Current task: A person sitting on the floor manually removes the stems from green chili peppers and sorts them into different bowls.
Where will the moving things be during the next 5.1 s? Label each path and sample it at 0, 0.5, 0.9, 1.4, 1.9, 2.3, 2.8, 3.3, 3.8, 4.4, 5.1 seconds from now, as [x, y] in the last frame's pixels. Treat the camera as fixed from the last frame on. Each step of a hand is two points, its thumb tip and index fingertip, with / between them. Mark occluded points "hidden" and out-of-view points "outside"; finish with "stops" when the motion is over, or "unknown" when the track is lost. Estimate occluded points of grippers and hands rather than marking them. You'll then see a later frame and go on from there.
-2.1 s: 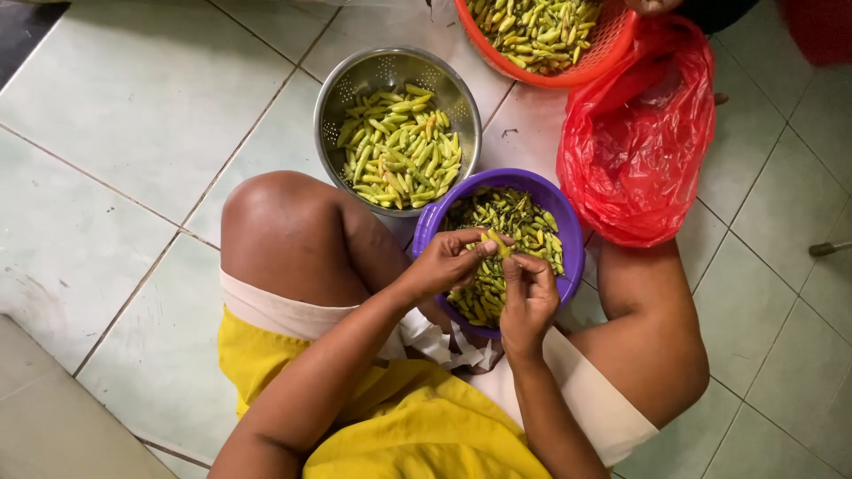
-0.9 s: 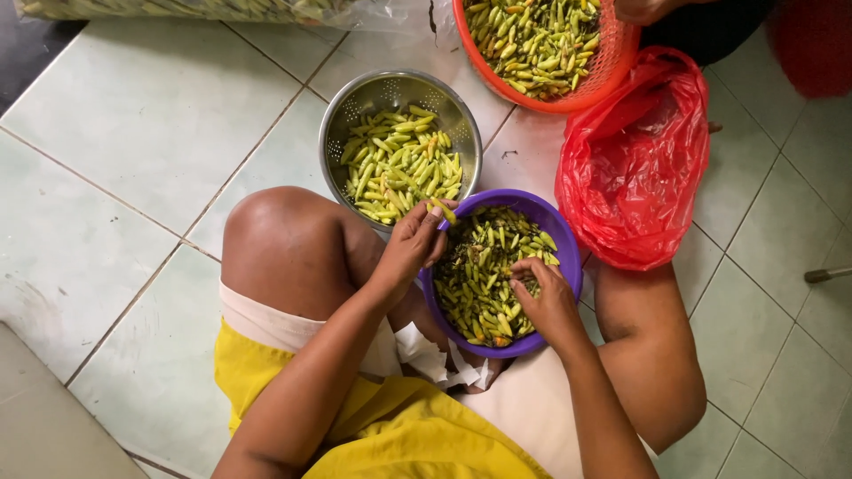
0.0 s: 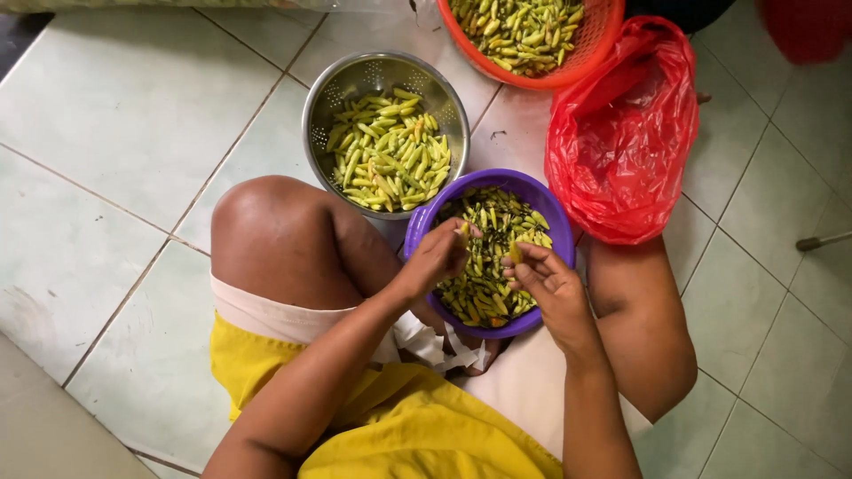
yellow-green chili pepper: [514, 251] [474, 242] [431, 209] [399, 192] [391, 190] [388, 190] [386, 189] [387, 184] hidden hidden hidden
yellow-green chili pepper: hidden hidden hidden hidden hidden hidden hidden [504, 294] [507, 264] [404, 195] hidden
left hand: [460, 232]/[476, 234] [474, 250]/[494, 249] [435, 220]/[445, 218] [407, 205]/[421, 192] [399, 200]/[418, 188] [397, 200]/[414, 188] [394, 198]/[410, 182] [391, 196]/[407, 165] [391, 202]/[374, 153] [400, 205]/[410, 167] [469, 270]/[494, 259]
right hand: [520, 267]/[518, 244] [490, 253]/[485, 254] [480, 251]/[477, 254] [453, 233]/[465, 230] [454, 215]/[455, 201] [439, 255]/[445, 238] [480, 231]/[481, 215] [507, 308]/[503, 284] [507, 269]/[512, 254] [505, 291]/[514, 287] [516, 272]/[516, 267]

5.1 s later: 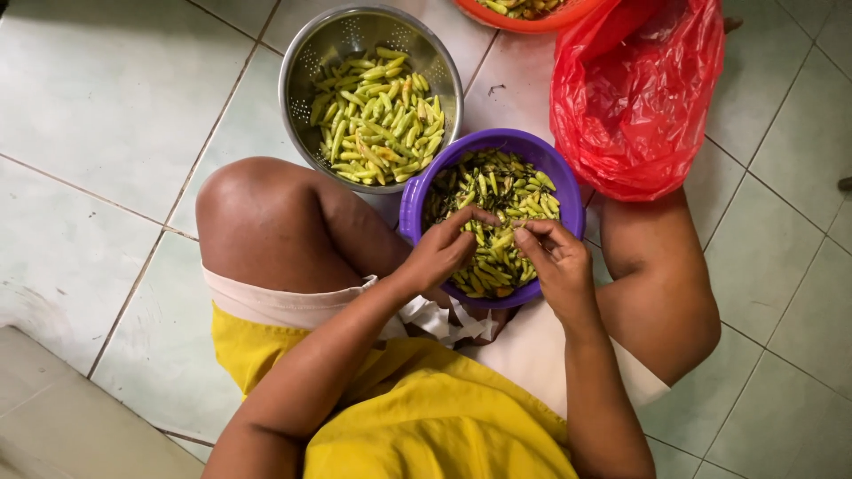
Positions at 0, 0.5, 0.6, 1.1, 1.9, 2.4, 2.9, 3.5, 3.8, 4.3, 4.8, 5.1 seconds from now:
pale green chili pepper: [503, 234] [487, 233] [488, 232] [474, 230] [473, 229] [462, 206] [425, 185] [397, 165] [386, 164] hidden hidden hidden
left hand: [469, 234]/[496, 221] [477, 233]/[485, 211] [479, 237]/[484, 213] [472, 230]/[488, 240] [473, 235]/[480, 232] [463, 211]/[476, 214] [418, 180]/[437, 192] [392, 165]/[410, 167] [388, 165]/[399, 163] [376, 162]/[365, 117] [499, 235]/[499, 226] [496, 233]/[495, 229]
right hand: [520, 233]/[520, 228] [502, 239]/[500, 235] [501, 240]/[498, 238] [515, 248]/[518, 238] [504, 251]/[498, 242] [518, 227]/[515, 222] [485, 239]/[481, 232] [499, 236]/[500, 231] [499, 228]/[502, 220] [509, 253]/[518, 241] [516, 221]/[518, 224] [521, 224]/[517, 231]

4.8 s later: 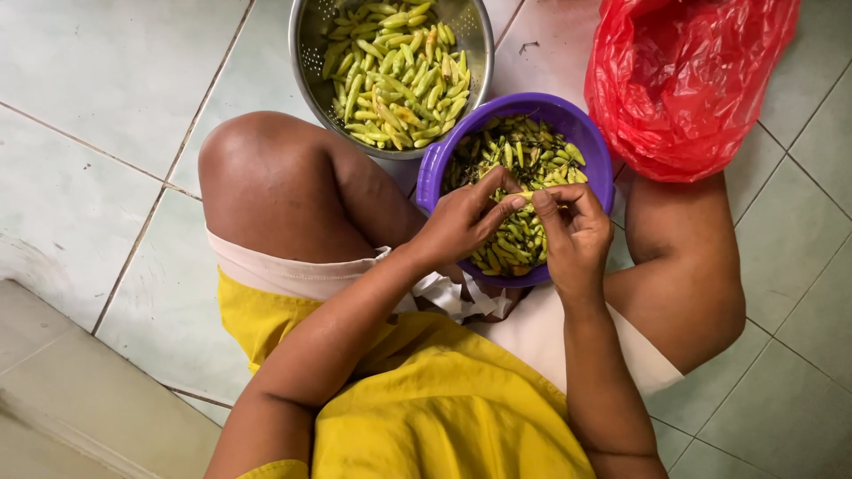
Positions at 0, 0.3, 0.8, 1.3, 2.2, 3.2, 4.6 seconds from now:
pale green chili pepper: [523, 197] [525, 200] [482, 157] [435, 107] hidden hidden hidden
pale green chili pepper: hidden hidden hidden hidden hidden [513, 218] [506, 195]
left hand: [519, 205]/[518, 195] [516, 203]/[515, 198] [482, 165]/[480, 156] [431, 121]/[424, 102] [509, 187]/[513, 189] [429, 127]/[393, 77] [508, 198]/[513, 191]
right hand: [537, 190]/[539, 193] [542, 193]/[537, 201] [522, 195]/[525, 182] [515, 198]/[516, 191] [521, 188]/[525, 190] [530, 216]/[531, 209] [517, 237]/[516, 228]

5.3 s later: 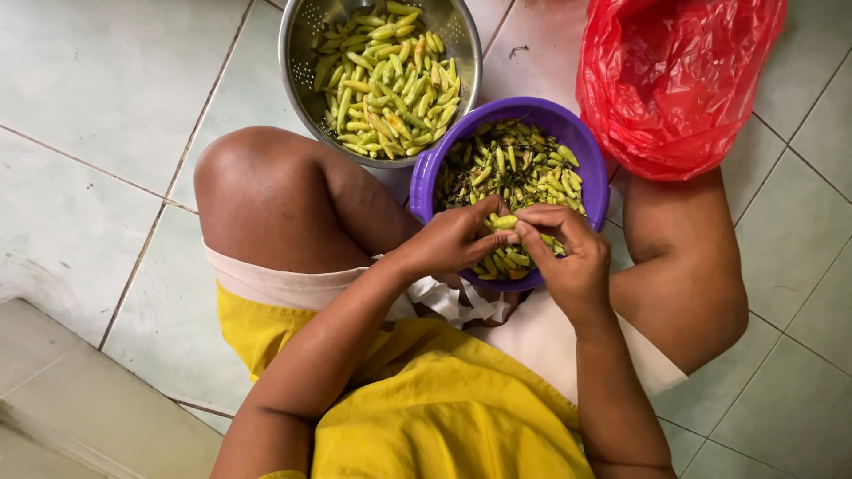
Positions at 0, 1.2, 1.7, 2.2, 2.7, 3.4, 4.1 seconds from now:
pale green chili pepper: [505, 221] [427, 114] hidden hidden hidden hidden hidden
pale green chili pepper: hidden hidden [520, 224] [509, 212] [433, 128] hidden hidden
pale green chili pepper: hidden hidden hidden hidden hidden [524, 227] [512, 212]
left hand: [510, 239]/[506, 221] [417, 118]/[441, 106] [421, 121]/[399, 68] [513, 216]/[515, 211] [433, 138]/[454, 131] [379, 110]/[358, 64] [511, 217]/[510, 213]
right hand: [519, 223]/[524, 219] [513, 247]/[511, 232] [533, 228]/[532, 215] [530, 206]/[527, 202] [553, 205]/[552, 195] [520, 229]/[523, 217] [527, 205]/[522, 207]

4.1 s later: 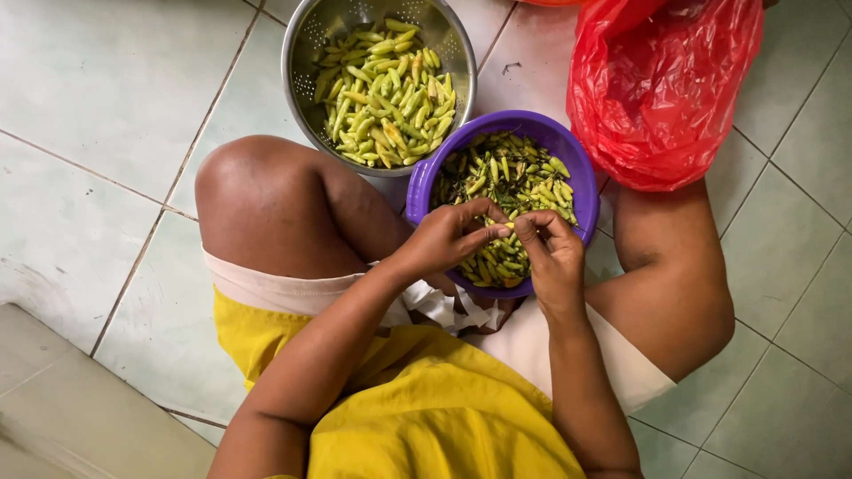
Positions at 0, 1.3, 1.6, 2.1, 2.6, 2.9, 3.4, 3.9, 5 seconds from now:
pale green chili pepper: [505, 226] [452, 161] hidden hidden hidden hidden hidden hidden hidden
small green chili pepper: hidden hidden [511, 246] [510, 230] [495, 237] [497, 236] [467, 200] hidden hidden
left hand: [503, 231]/[503, 227] [449, 170]/[456, 157] [409, 134]/[386, 89] [469, 193]/[474, 151] [492, 240]/[487, 225] [496, 237]/[487, 230] [471, 204]/[466, 199] [419, 149]/[402, 147] [472, 201]/[470, 209]
right hand: [519, 219]/[515, 222] [503, 254]/[498, 231] [515, 248]/[514, 236] [517, 238]/[517, 218] [501, 242]/[506, 234] [508, 239]/[517, 235] [524, 235]/[531, 208] [551, 211]/[553, 197] [515, 228]/[506, 222]

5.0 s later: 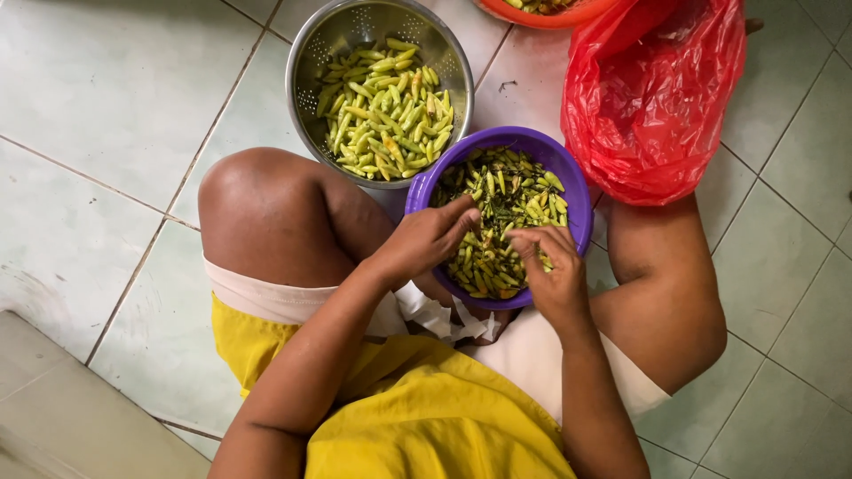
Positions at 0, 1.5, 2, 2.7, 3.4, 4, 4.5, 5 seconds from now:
slender green chili pepper: hidden [528, 217] [486, 229] [479, 249] hidden hidden hidden hidden
pale green chili pepper: hidden hidden hidden hidden hidden hidden [544, 200] [479, 237]
left hand: [475, 213]/[472, 221] [426, 158]/[407, 111] [486, 231]/[487, 231] [478, 243]/[493, 236] [480, 224]/[462, 255] [477, 220]/[467, 251] [471, 210]/[468, 241] [465, 215]/[480, 219]
right hand: [517, 240]/[508, 234] [539, 214]/[551, 190] [505, 236]/[502, 230] [502, 262]/[496, 262] [552, 227]/[542, 203] [552, 207]/[555, 194] [548, 214]/[552, 200] [495, 248]/[488, 239]

